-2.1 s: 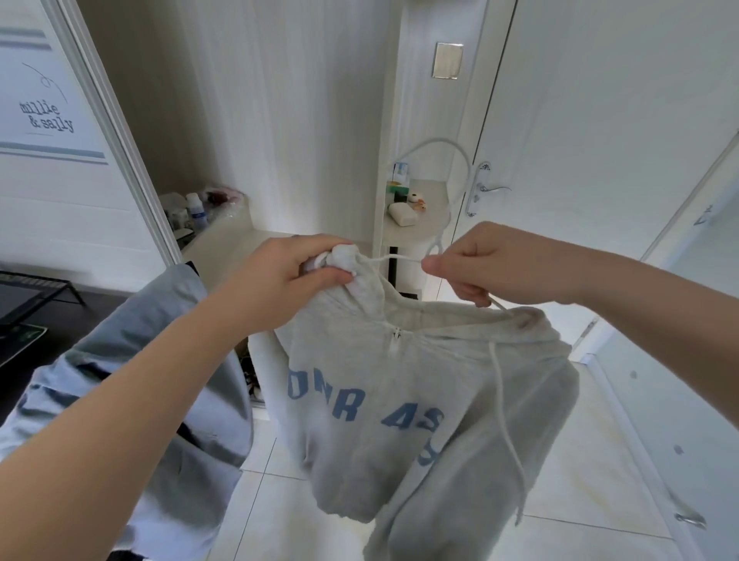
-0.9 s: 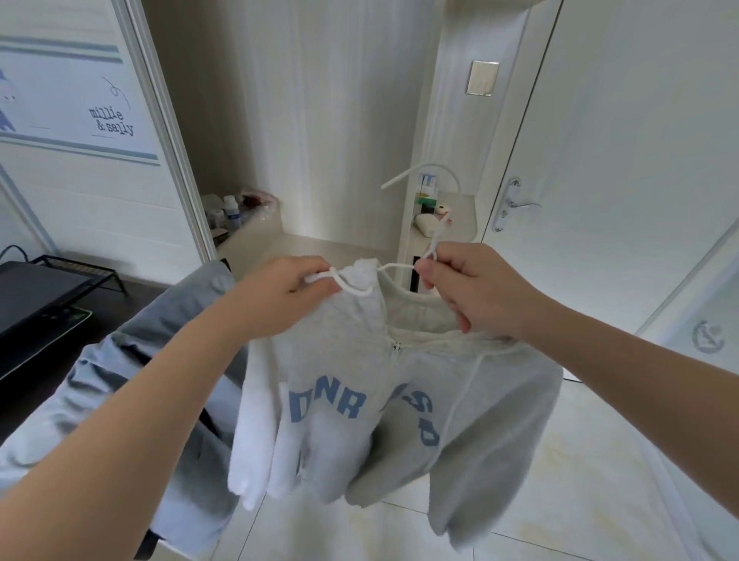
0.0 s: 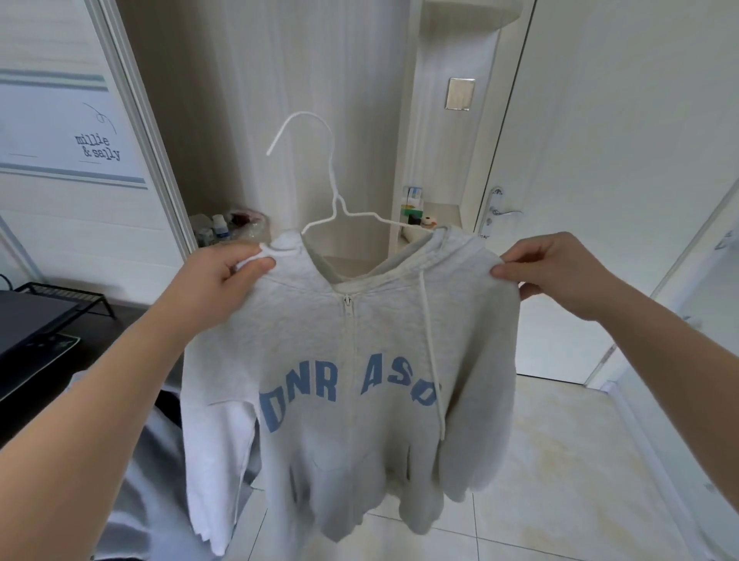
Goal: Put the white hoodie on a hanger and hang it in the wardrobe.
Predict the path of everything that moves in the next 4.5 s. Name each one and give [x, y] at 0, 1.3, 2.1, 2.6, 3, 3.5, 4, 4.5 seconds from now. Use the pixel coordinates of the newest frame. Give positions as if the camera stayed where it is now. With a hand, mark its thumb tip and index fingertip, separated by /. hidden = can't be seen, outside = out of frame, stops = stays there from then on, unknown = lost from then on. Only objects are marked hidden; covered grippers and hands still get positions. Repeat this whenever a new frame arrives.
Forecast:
white zip hoodie with blue letters: [350, 376] [354, 284] [261, 75] outside outside outside outside outside
white wire hanger: [341, 220] [338, 160] outside outside outside outside outside outside
left hand: [270, 258]/[259, 282] [323, 191]/[329, 193] [263, 39]/[257, 46] outside outside outside outside outside
right hand: [493, 273]/[496, 275] [385, 202]/[378, 192] outside outside outside outside outside outside

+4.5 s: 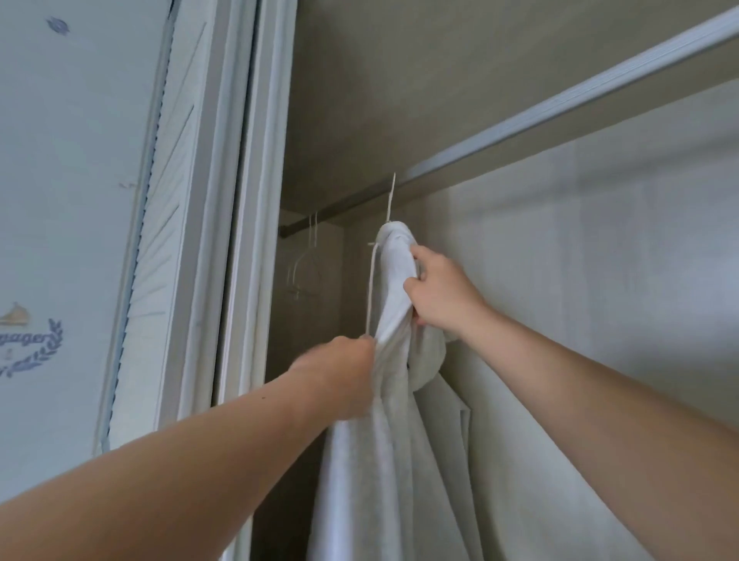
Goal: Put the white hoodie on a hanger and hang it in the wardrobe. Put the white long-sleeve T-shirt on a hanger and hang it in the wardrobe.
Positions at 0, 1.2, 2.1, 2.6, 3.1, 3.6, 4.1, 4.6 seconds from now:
white zip hoodie with blue letters: [393, 405] [304, 482] hidden hidden hidden hidden hidden hidden
white wire hanger: [388, 220] [311, 223] hidden hidden hidden hidden hidden hidden
left hand: [359, 379]/[362, 362] [271, 442]/[267, 387] unknown
right hand: [412, 280]/[404, 256] [331, 316]/[352, 262] unknown

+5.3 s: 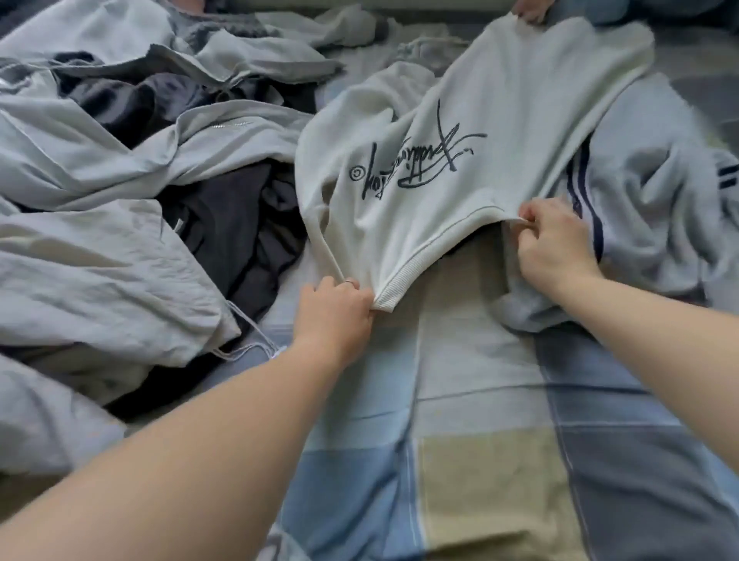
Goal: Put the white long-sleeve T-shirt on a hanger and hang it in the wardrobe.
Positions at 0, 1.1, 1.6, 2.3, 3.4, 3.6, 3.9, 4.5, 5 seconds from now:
white long-sleeve T-shirt with black script: [439, 168] outside [434, 487] outside hidden hidden hidden hidden hidden
left hand: [367, 301]/[361, 297] outside [398, 313]/[386, 269] [391, 489]/[407, 455] unknown
right hand: [531, 230]/[525, 231] outside [448, 276]/[450, 229] [524, 417]/[492, 402] unknown

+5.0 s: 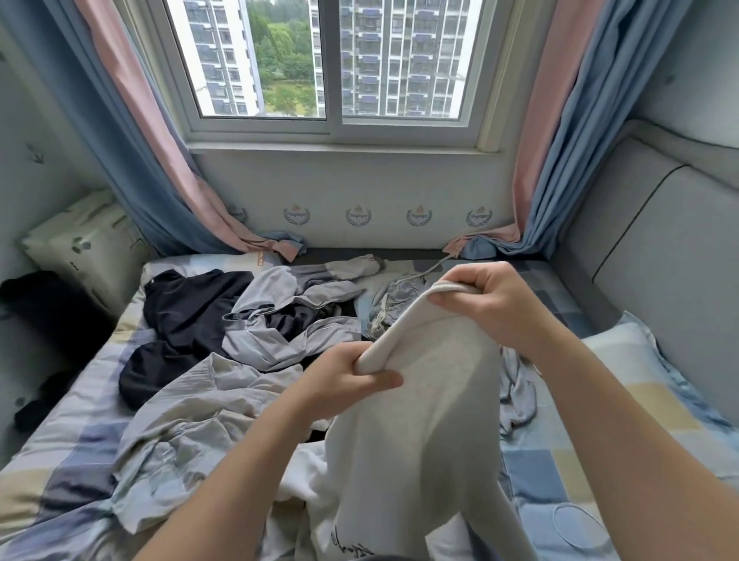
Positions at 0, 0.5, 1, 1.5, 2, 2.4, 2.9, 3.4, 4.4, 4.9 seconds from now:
white long-sleeve T-shirt with black script: [416, 428] [403, 418] [399, 402] [369, 421] [390, 392] [455, 412] [411, 396] [361, 409] [442, 430] [381, 425]
left hand: [402, 381]/[386, 378] [360, 350]/[344, 366] [370, 325]/[374, 346] [369, 263]/[386, 268] [322, 274]/[323, 281] [433, 363]/[418, 357] [380, 318]/[391, 334] [331, 274]/[352, 278] [414, 357]/[405, 373] [374, 309]/[388, 327]
right hand: [428, 298]/[429, 301] [458, 271]/[458, 271] [454, 270]/[450, 262] [368, 383]/[372, 352] [438, 344]/[459, 368] [452, 287]/[454, 314] [452, 294]/[442, 276] [396, 409]/[393, 403] [448, 298]/[442, 308] [390, 436]/[387, 408]

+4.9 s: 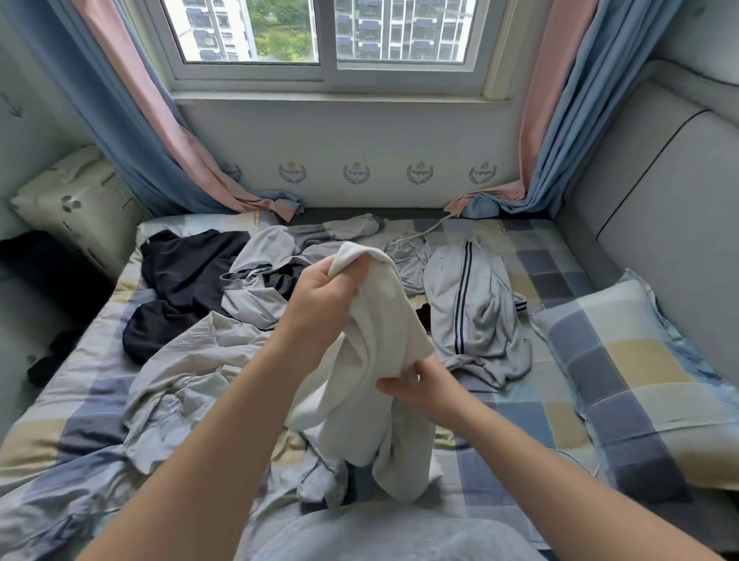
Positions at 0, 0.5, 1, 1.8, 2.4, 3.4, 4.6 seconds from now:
white long-sleeve T-shirt with black script: [369, 370] [392, 373] [426, 359] [354, 376] [403, 402] [566, 439] [579, 436]
left hand: [361, 254]/[376, 272] [346, 297]/[347, 290] [420, 353]/[414, 349] [346, 287]/[359, 290] [400, 349]/[382, 318] [459, 385]/[472, 393] [478, 383]/[471, 390]
right hand: [380, 382]/[379, 357] [417, 320]/[414, 321] [440, 255]/[424, 267] [413, 329]/[447, 276] [430, 288]/[440, 312] [635, 329]/[640, 335] [703, 317]/[694, 325]

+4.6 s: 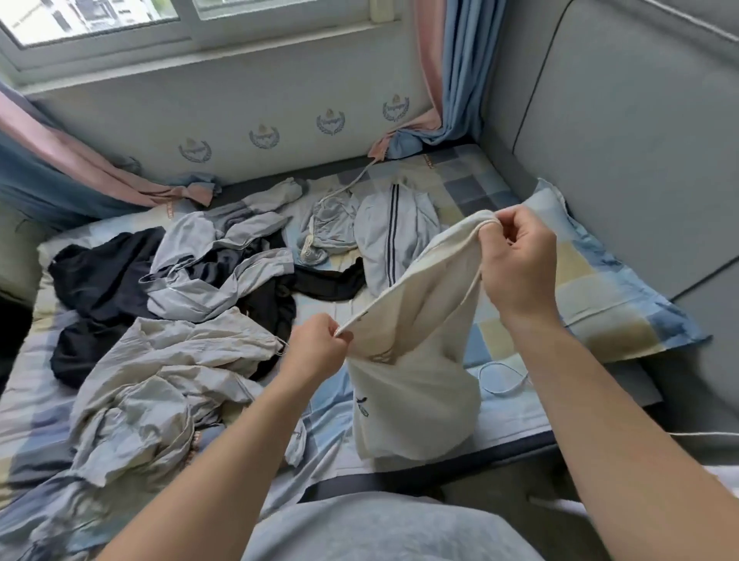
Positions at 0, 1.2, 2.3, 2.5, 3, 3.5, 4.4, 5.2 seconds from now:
white long-sleeve T-shirt with black script: [416, 359] [330, 547] hidden hidden hidden hidden hidden hidden
left hand: [344, 331]/[337, 338] [346, 431]/[350, 444] unknown
right hand: [488, 223]/[481, 233] outside unknown

